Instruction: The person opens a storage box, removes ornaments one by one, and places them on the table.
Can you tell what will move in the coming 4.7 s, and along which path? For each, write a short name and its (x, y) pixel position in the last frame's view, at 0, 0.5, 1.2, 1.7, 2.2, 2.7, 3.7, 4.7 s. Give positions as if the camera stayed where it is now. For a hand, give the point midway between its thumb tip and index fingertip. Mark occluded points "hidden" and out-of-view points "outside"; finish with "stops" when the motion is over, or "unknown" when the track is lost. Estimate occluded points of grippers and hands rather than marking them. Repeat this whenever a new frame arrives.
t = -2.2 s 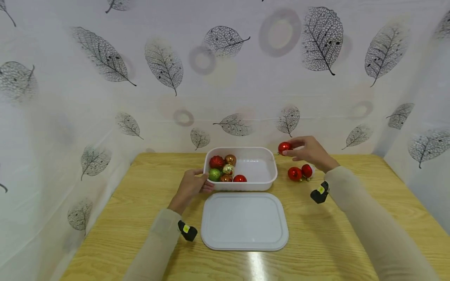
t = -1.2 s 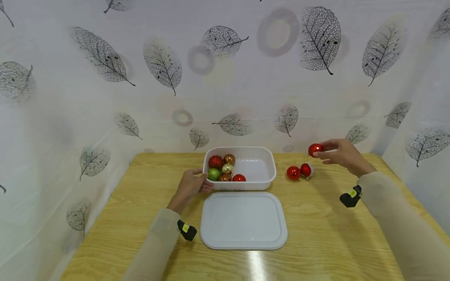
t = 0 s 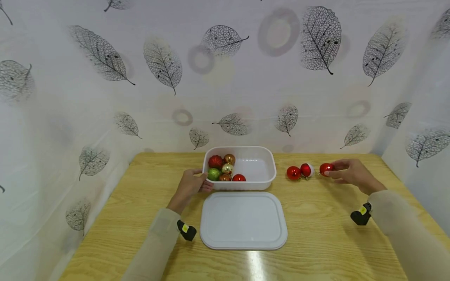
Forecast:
right hand: (328, 169) (324, 173) (327, 172) (327, 171) (327, 163) (314, 154) (276, 151) (250, 167)

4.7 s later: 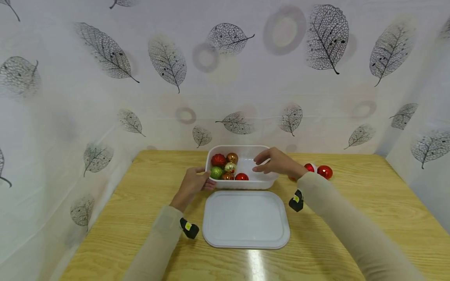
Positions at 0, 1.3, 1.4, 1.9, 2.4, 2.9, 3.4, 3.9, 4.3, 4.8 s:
shiny red ball ornament: (242, 178) (242, 178) (240, 178) (241, 177) (245, 172) (252, 164) (262, 156) (279, 150) (296, 150) (318, 156)
right hand: (254, 166) (241, 178) (240, 178) (241, 177) (245, 171) (252, 163) (263, 155) (279, 150) (298, 148) (320, 155)

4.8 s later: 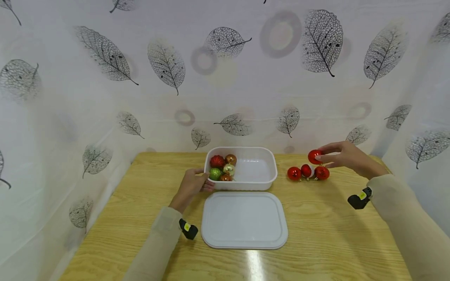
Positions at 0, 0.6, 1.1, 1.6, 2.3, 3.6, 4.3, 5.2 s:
shiny red ball ornament: (315, 157) (331, 168) (337, 177) (337, 183) stops
right hand: (317, 156) (334, 166) (341, 175) (340, 180) (341, 180) (319, 159) (277, 158) (245, 172)

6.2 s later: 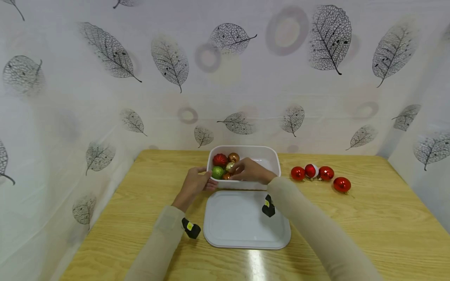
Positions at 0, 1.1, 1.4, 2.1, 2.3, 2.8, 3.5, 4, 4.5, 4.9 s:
copper ball ornament: (228, 177) (227, 177) (228, 177) (235, 174) (239, 172) (251, 167) (271, 163) (286, 165) (295, 175) (299, 182)
right hand: (229, 177) (228, 177) (228, 176) (235, 173) (239, 171) (252, 164) (273, 161) (288, 164) (298, 173) (302, 180)

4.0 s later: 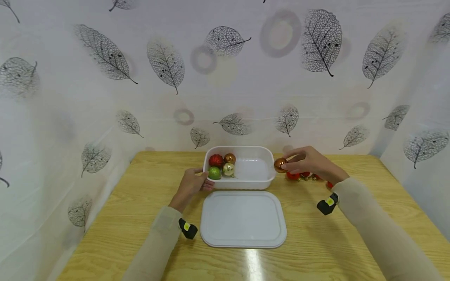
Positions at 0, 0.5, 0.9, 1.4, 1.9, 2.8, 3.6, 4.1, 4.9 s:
copper ball ornament: (281, 165) (290, 174) (294, 181) (296, 186) stops
right hand: (283, 163) (292, 172) (297, 179) (298, 186) (298, 186) (299, 172) (270, 162) (251, 166) (231, 169)

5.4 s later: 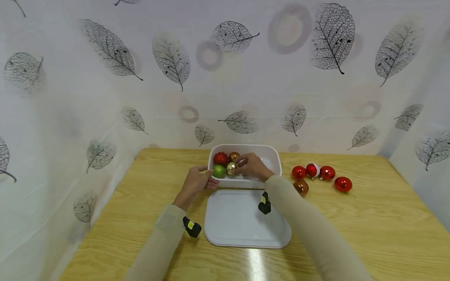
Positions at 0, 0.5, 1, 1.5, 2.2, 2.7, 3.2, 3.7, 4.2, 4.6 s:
pale gold ball ornament: (233, 169) (232, 169) (233, 168) (240, 161) (258, 156) (274, 155) (291, 157) (306, 163) (313, 172) (314, 179)
right hand: (232, 168) (230, 168) (231, 168) (239, 163) (259, 156) (273, 156) (292, 155) (307, 161) (314, 171) (316, 178)

